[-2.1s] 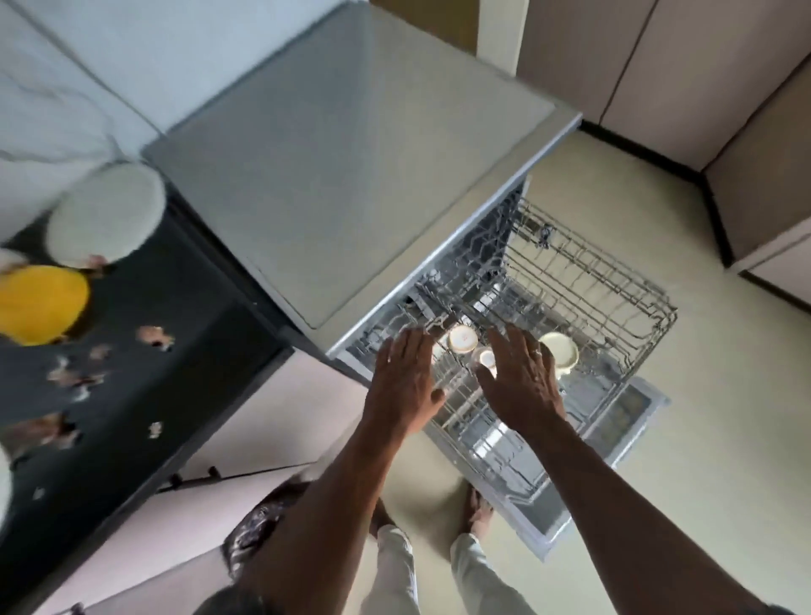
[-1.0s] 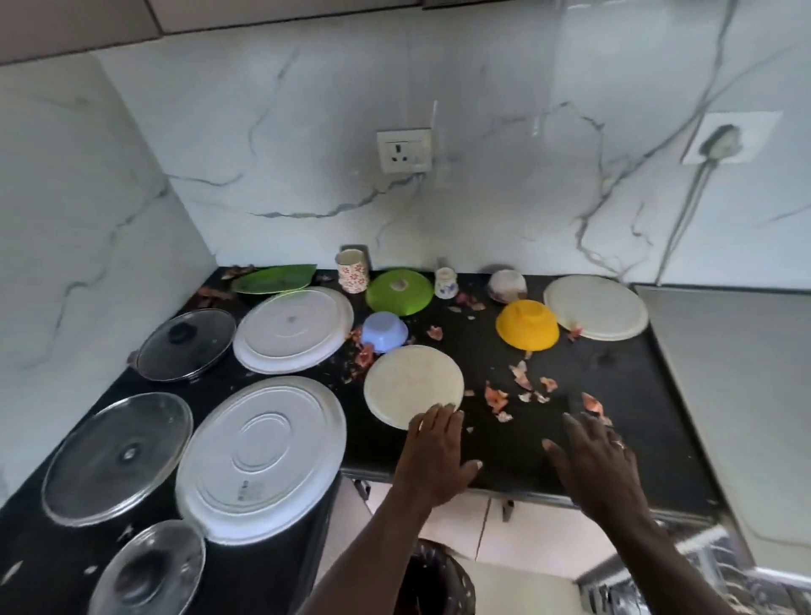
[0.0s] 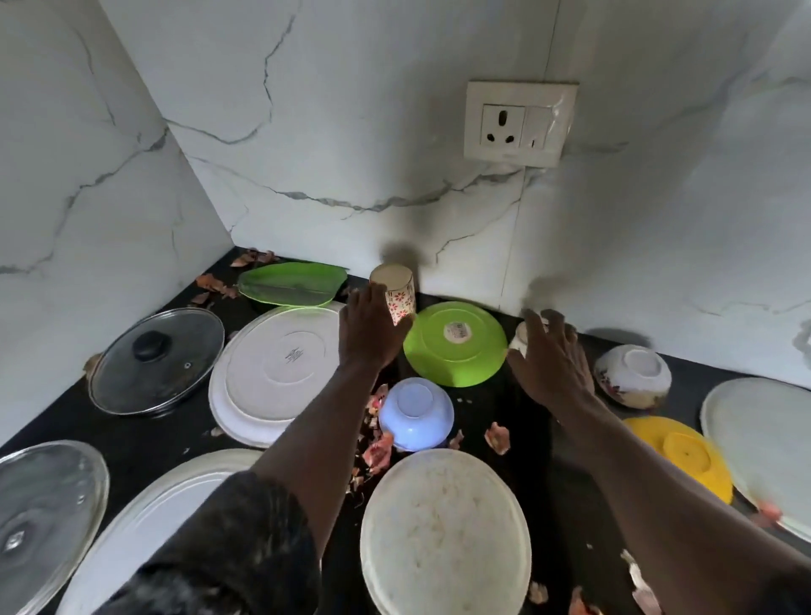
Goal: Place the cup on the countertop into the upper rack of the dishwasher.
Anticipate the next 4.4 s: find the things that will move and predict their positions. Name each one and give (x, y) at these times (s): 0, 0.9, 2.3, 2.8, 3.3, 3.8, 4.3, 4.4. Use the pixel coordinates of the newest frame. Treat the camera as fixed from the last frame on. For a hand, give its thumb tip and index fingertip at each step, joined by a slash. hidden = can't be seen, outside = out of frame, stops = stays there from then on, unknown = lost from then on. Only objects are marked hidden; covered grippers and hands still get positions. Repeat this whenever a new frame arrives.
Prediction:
red floral patterned cup: (395, 292) (410, 292) hidden outside outside outside outside outside
small white cup: (522, 337) (560, 367) hidden hidden hidden hidden outside outside
left hand: (409, 322)/(381, 296) (423, 306)/(390, 255) unknown
right hand: (510, 356)/(527, 316) (559, 375)/(563, 335) unknown

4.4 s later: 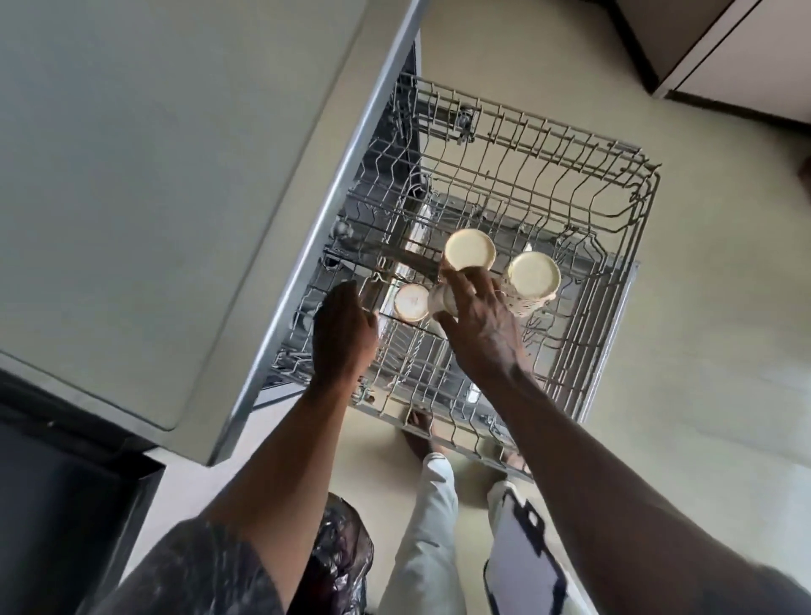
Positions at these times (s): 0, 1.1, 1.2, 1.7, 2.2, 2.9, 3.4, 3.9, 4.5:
small white cup: (444, 301) (360, 297) (360, 298) (361, 293) (368, 288) stops
left hand: (371, 313)/(352, 285) (342, 328)/(319, 295) (344, 330)/(321, 297) (354, 339)/(324, 303) (361, 345)/(327, 308) (377, 486)/(310, 448) outside outside outside
right hand: (439, 317)/(447, 263) (379, 294)/(356, 266) (381, 294)/(354, 265) (376, 292)/(355, 270) (386, 300)/(372, 274) (456, 442)/(456, 377) outside/(204, 587) outside outside

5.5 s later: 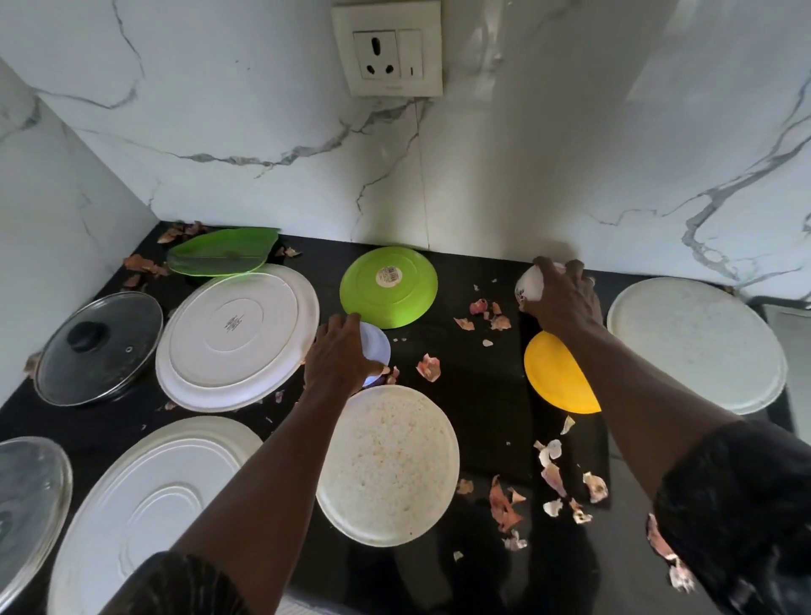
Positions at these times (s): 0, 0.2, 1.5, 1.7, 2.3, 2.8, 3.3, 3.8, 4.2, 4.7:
small blue bowl: (369, 351) (376, 346) outside outside outside outside outside outside outside outside
white floral bowl: (537, 287) (531, 281) outside outside outside outside outside outside outside outside
left hand: (383, 370)/(356, 322) (391, 363)/(360, 306) outside outside outside outside outside outside outside outside
right hand: (523, 309)/(538, 266) (512, 305)/(530, 257) outside outside outside outside outside outside outside outside

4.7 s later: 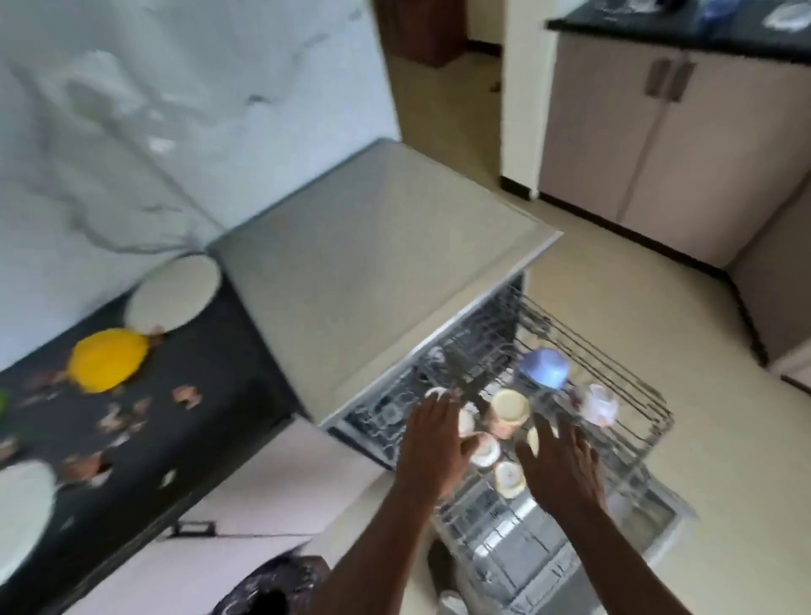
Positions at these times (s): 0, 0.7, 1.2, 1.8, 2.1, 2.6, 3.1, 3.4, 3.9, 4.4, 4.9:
yellow bowl: (108, 359) (108, 359) (108, 359) (108, 359) (108, 362) (116, 362) (120, 395) (158, 444) (339, 482) (514, 447) (506, 355)
left hand: (480, 435)/(457, 402) (25, 598)/(36, 551) outside outside outside outside (25, 473)/(13, 455) (88, 498)/(84, 459) (247, 532)/(255, 479) (414, 468)/(401, 443) (438, 400)/(425, 387)
right hand: (517, 444)/(535, 419) (195, 487)/(213, 446) outside/(16, 516) (38, 416)/(49, 375) (57, 390)/(60, 343) (82, 397)/(72, 343) (78, 441)/(85, 370) (100, 498)/(128, 418) (284, 525)/(340, 453) (476, 469)/(533, 417) (482, 362)/(522, 332)

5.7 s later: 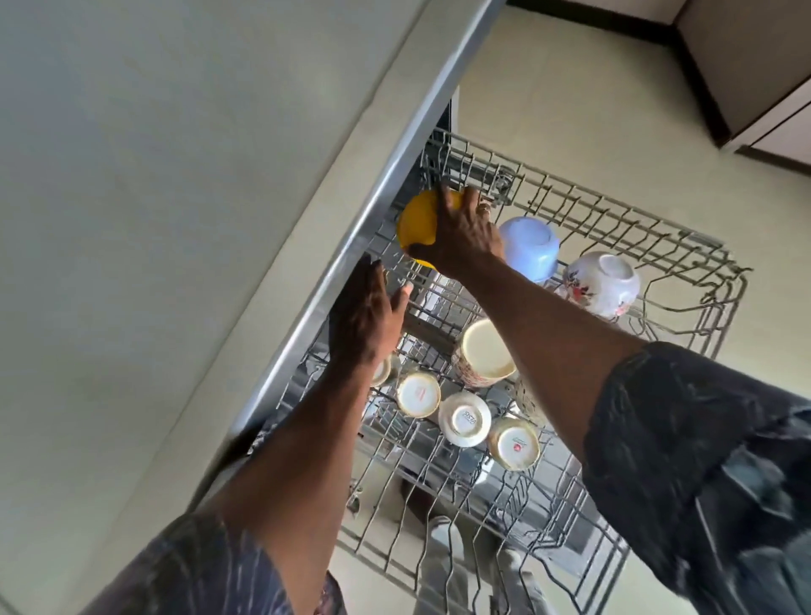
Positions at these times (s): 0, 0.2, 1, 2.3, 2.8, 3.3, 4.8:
yellow bowl: (430, 226) (430, 223) (446, 224) (446, 224) (446, 224) (446, 224) hidden
grey wire dishwasher cup rack: (488, 374) (488, 374) (488, 374) (488, 374) (478, 356) (467, 344) hidden
left hand: (405, 283)/(372, 254) (403, 289)/(367, 268) (455, 451)/(410, 409) outside (630, 593)/(626, 562) (611, 568)/(605, 564) unknown
right hand: (406, 256)/(441, 183) (410, 259)/(446, 181) (547, 403)/(555, 355) (759, 431)/(769, 435) (700, 398)/(707, 405) (675, 366)/(672, 365) unknown

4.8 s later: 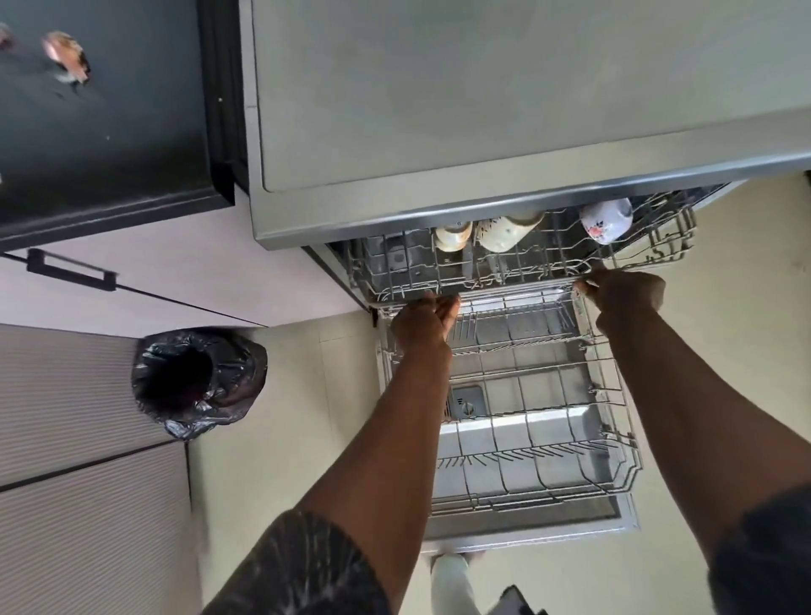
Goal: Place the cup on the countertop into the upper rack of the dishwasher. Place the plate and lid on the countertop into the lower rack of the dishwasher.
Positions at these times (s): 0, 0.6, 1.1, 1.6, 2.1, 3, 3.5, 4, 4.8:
grey wire dishwasher cup rack: hidden hidden hidden (508, 225) (491, 216) (491, 216) (491, 216) hidden hidden

